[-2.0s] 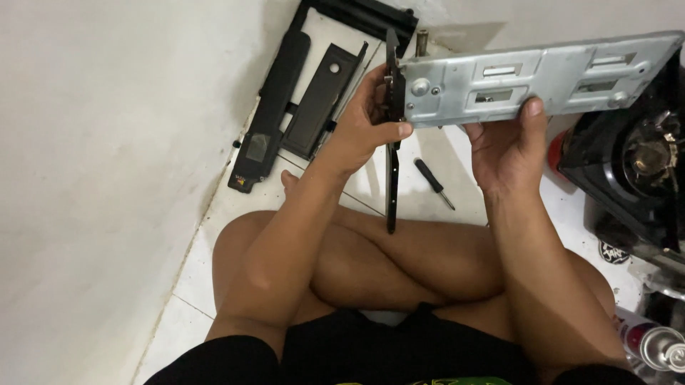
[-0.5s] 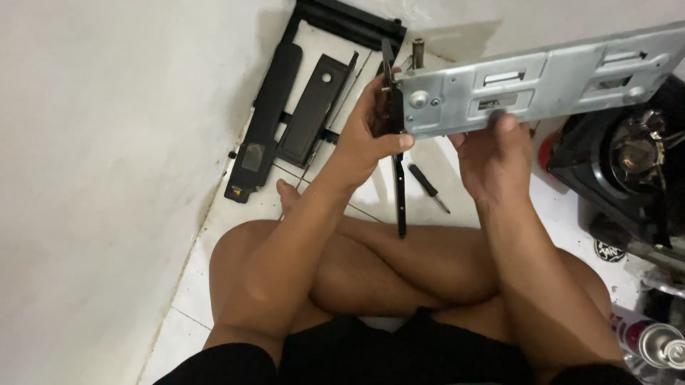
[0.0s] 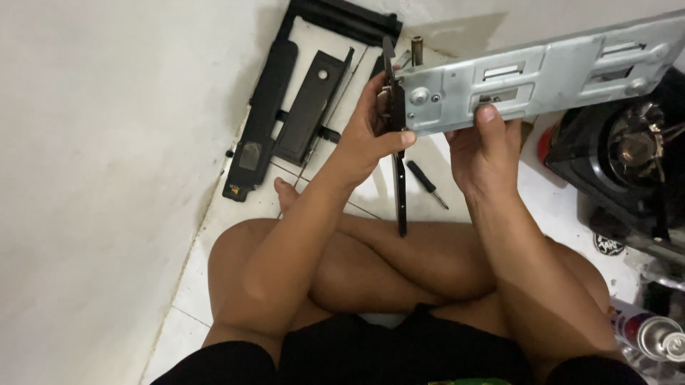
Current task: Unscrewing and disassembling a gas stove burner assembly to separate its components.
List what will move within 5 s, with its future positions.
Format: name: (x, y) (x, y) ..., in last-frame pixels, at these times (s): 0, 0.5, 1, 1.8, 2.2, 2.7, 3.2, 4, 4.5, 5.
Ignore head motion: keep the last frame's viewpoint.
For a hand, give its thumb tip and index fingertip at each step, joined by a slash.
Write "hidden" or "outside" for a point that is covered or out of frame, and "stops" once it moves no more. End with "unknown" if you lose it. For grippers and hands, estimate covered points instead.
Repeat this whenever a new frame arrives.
silver metal stove chassis with black end panel: (529, 81) (520, 81) (525, 80) (518, 79) (516, 80) (512, 71) (510, 66) (552, 153) (530, 94) (522, 69)
left hand: (417, 140)/(398, 70) (397, 118)/(387, 65) (396, 125)/(390, 69) (392, 119)/(390, 64) (394, 123)/(375, 47) (391, 119)/(380, 52) (388, 113)/(380, 56) (420, 207)/(432, 119) (404, 159)/(394, 66) (389, 128)/(382, 65)
right hand: (484, 111)/(495, 81) (478, 114)/(484, 78) (482, 113)/(485, 76) (475, 116)/(479, 76) (476, 119)/(477, 78) (483, 113)/(473, 70) (500, 111)/(473, 73) (526, 157)/(536, 47) (523, 136)/(504, 62) (522, 116)/(475, 78)

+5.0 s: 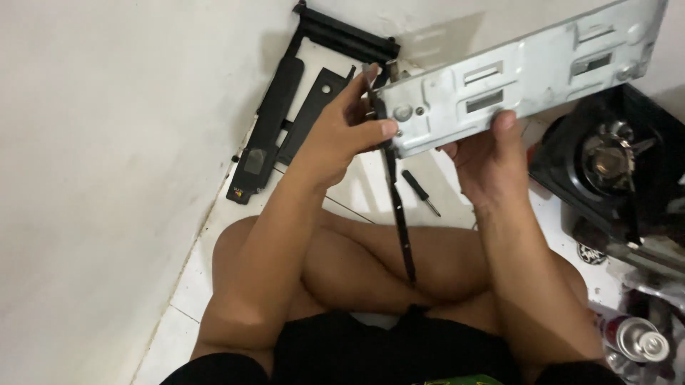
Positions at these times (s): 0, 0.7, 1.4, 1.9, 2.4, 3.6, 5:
silver metal stove chassis with black end panel: (510, 78) (476, 191) (474, 191) (473, 188) (470, 188) (463, 175) (467, 168)
left hand: (387, 130)/(381, 73) (387, 223)/(376, 162) (391, 221)/(378, 164) (388, 216)/(379, 163) (388, 216)/(379, 165) (377, 206)/(372, 164) (399, 195)/(379, 157)
right hand: (510, 120)/(466, 87) (473, 211)/(458, 177) (475, 213)/(454, 181) (471, 210)/(455, 183) (467, 212)/(452, 181) (566, 191)/(557, 178) (510, 208)/(502, 197)

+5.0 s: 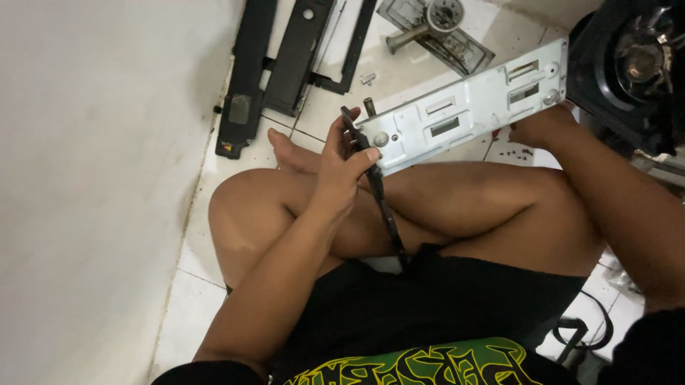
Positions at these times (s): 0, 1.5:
right hand: (518, 150)/(508, 138) (361, 139)/(373, 137)

